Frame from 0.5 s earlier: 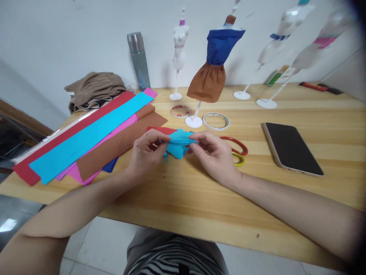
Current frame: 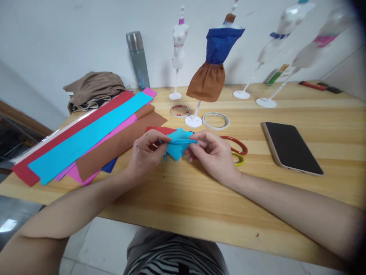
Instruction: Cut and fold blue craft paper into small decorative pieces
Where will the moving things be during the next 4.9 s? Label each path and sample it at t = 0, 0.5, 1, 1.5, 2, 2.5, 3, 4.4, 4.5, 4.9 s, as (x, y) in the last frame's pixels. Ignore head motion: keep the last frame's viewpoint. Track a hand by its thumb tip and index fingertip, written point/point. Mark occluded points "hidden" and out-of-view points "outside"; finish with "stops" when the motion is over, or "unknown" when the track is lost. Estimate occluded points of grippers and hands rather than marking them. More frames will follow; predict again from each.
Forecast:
right hand: (183, 145)/(189, 142) (184, 145)/(191, 145) (189, 144)/(192, 143) (188, 142)/(193, 144) (188, 144)/(196, 146) (187, 144)/(195, 142) (188, 141)/(188, 137) (188, 143)/(193, 144) (188, 143)/(193, 143) (189, 143)/(186, 140)

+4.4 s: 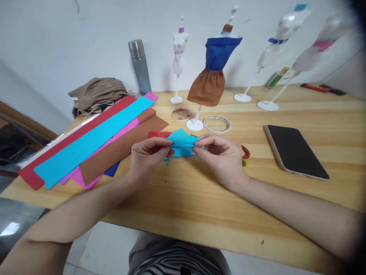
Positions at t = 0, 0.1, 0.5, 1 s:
right hand: (189, 147)/(195, 148) (189, 147)/(195, 147) (191, 148)/(187, 145) (188, 148)/(186, 147)

